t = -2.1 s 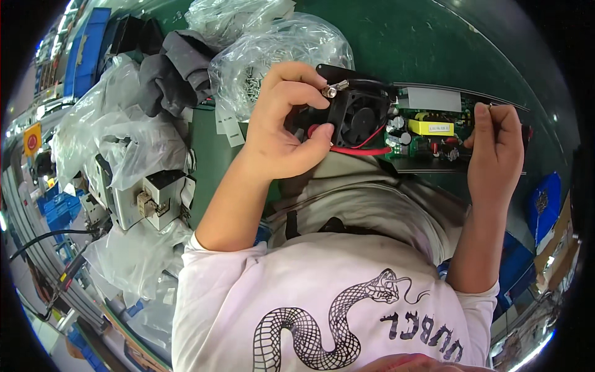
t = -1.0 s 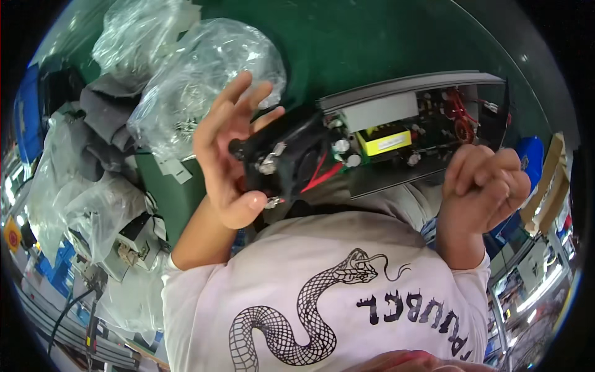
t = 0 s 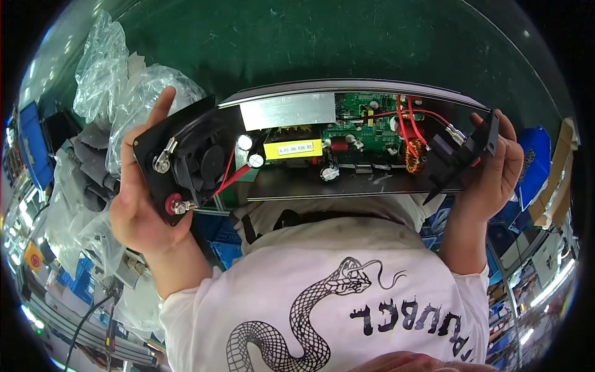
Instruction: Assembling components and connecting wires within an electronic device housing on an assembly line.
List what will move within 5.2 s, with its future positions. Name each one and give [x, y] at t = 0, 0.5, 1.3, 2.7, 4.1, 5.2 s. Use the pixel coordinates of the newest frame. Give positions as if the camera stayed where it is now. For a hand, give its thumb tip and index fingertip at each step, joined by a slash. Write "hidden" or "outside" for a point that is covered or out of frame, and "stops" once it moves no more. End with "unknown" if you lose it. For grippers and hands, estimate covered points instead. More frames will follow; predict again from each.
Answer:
open metal housing with circuit board: [335, 144] [335, 141] [338, 156] [366, 155] [389, 144] [381, 142]
black end panel with fan and terminals: [181, 158] [183, 171] [223, 201] [278, 207] [280, 190] [284, 186]
small silver screw: hidden hidden [487, 196] [438, 186] [369, 141] [371, 151]
left hand: [118, 193]/[153, 104] [110, 204]/[147, 97] [234, 252]/[177, 182] [288, 242]/[232, 175] [320, 228]/[310, 172] [318, 199]/[324, 156]
right hand: [498, 142]/[492, 138] [507, 145]/[504, 135] [484, 228]/[451, 181] [430, 207]/[411, 174] [375, 162]/[385, 157] [374, 162]/[392, 165]

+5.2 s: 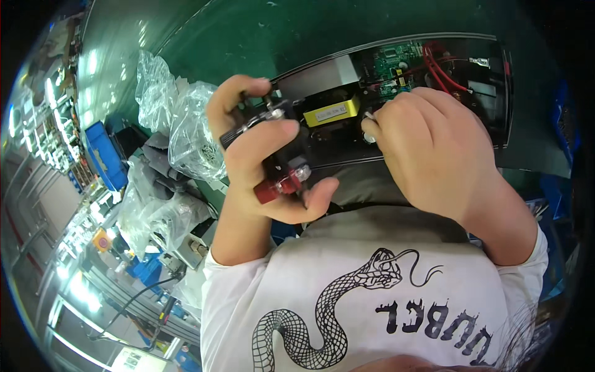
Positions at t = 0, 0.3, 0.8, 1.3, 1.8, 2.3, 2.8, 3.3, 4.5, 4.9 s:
open metal housing with circuit board: [370, 102] [391, 91] [391, 88] [407, 90] [382, 93] [384, 94] [369, 100] [363, 110] [376, 111] [369, 106]
black end panel with fan and terminals: [277, 151] [276, 138] [294, 149] [320, 138] [318, 135] [327, 136] [274, 149] [250, 156] [319, 153] [271, 143]
small silver screw: [369, 115] [354, 124] [346, 135] [359, 127] [537, 173] [545, 157] [494, 103] [481, 94] [471, 100] [482, 98]
left hand: [328, 168]/[289, 118] [324, 183]/[253, 130] [332, 184]/[300, 146] [350, 171]/[353, 130] [348, 173]/[352, 123] [349, 175]/[361, 138] [321, 192]/[304, 161] [295, 190]/[273, 165] [328, 187]/[338, 173] [309, 189]/[299, 160]
right hand: [379, 127]/[391, 125] [371, 148]/[380, 138] [378, 157]/[380, 148] [377, 151]/[382, 138] [525, 216]/[503, 153] [540, 196]/[509, 150] [467, 127]/[479, 116] [458, 98]/[466, 96] [439, 118]/[449, 106] [448, 114]/[462, 103]

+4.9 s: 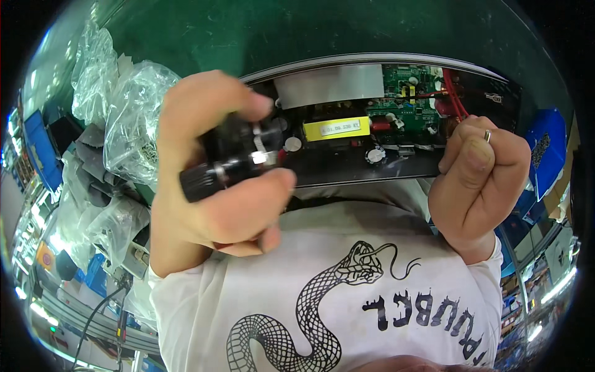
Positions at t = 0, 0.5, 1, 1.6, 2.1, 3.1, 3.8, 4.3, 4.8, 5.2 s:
open metal housing with circuit board: [377, 123] [374, 124] [383, 141] [378, 130] [375, 120] [367, 125] stops
black end panel with fan and terminals: [246, 158] [216, 167] [230, 191] [196, 132] [217, 132] [213, 155] stops
small silver screw: [487, 136] [488, 132] [473, 210] hidden hidden hidden hidden hidden hidden hidden
black tweezers: hidden hidden hidden [501, 116] [484, 128] [420, 169] [423, 170] stops
left hand: [285, 209]/[287, 185] [258, 195]/[251, 175] [280, 239]/[257, 156] [321, 214]/[342, 226] [344, 165]/[350, 163] [338, 184]/[347, 176] [336, 182]/[346, 177] stops
right hand: [450, 142]/[464, 133] [455, 135]/[466, 126] [465, 191]/[451, 209] [505, 122]/[508, 111] [502, 118]/[508, 111] [436, 195]/[438, 175] [452, 203]/[454, 184] [448, 196]/[452, 183] [446, 191]/[451, 178] [446, 191]/[453, 180]

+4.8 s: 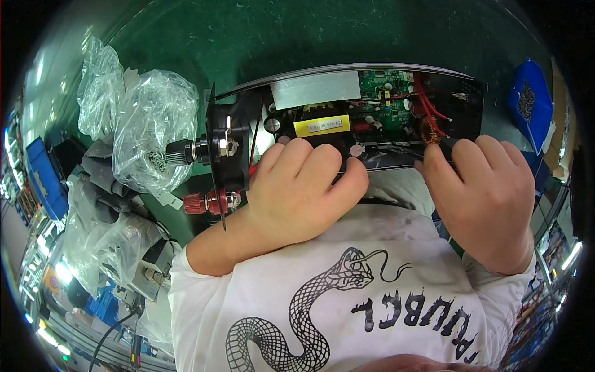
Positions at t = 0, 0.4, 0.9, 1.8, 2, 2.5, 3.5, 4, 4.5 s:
black end panel with fan and terminals: [224, 154] [223, 154] [223, 155] [222, 157] [222, 156] [220, 156] [218, 156] [223, 155] [206, 150]
black tweezers: [416, 155] [416, 155] [414, 159] [417, 160] [415, 159] [415, 152] [415, 152] [463, 108] [489, 81]
left hand: [339, 177]/[347, 170] [337, 175]/[344, 171] [336, 174]/[344, 171] [337, 175]/[345, 173] [336, 175]/[344, 173] [335, 174]/[344, 174] [333, 174]/[339, 176] [337, 171]/[341, 175] [330, 167]/[332, 163]
right hand: [438, 169]/[440, 155] [438, 169]/[441, 156] [437, 175]/[441, 162] [438, 177]/[440, 160] [437, 177]/[438, 159] [435, 168]/[437, 151] [436, 171]/[440, 152] [551, 144]/[554, 132] [497, 108]/[502, 102]

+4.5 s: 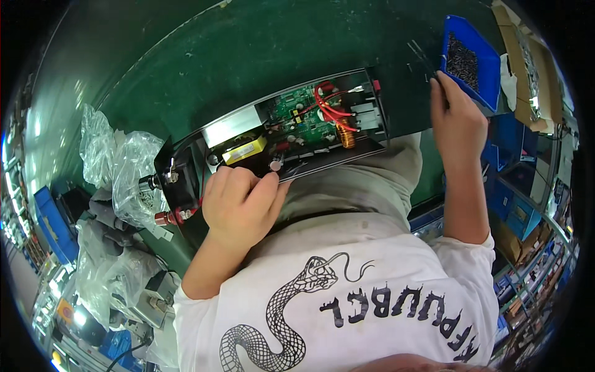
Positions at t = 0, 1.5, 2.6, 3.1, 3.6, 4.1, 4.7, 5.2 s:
open metal housing with circuit board: [274, 133] [273, 129] [270, 133] [273, 133] [272, 135] [273, 136] [273, 141] [269, 146]
black end panel with fan and terminals: [177, 183] [183, 169] [175, 176] [174, 176] [174, 177] [173, 178] [175, 182] [179, 187]
black tweezers: [423, 59] [427, 43] stops
left hand: [281, 183]/[275, 178] [290, 171]/[276, 166] [317, 210]/[322, 206] [305, 162]/[298, 170] [306, 164]/[299, 171] [304, 164]/[295, 173] [292, 165]/[292, 163] [296, 166]/[289, 166]
right hand: [435, 82]/[440, 74] [411, 72]/[417, 71] [338, 193]/[334, 189] [335, 151]/[331, 146] [336, 150]/[329, 144] [338, 153]/[332, 145] [338, 146]/[350, 149] [338, 150]/[359, 147]

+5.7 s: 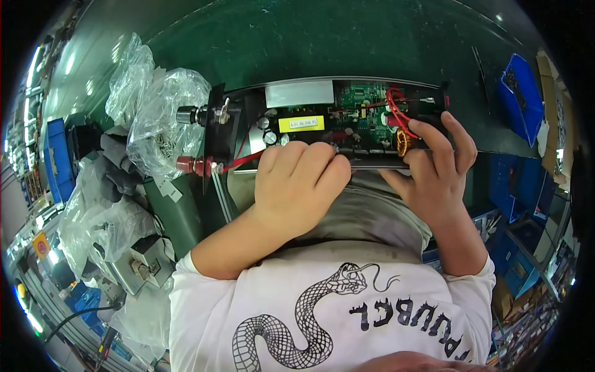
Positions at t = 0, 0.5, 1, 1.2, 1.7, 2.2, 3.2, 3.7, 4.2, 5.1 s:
black tweezers: [480, 68] [480, 68] [480, 68] [480, 68] [480, 68] [515, 103] [379, 157] [380, 156] [377, 159] [376, 152]
right hand: [388, 159]/[414, 163] [384, 166]/[417, 165] [393, 166]/[414, 167] [392, 161]/[412, 161] [489, 91]/[494, 73] [516, 133]/[506, 118] [408, 180]/[407, 177] [408, 178]/[409, 177] stops

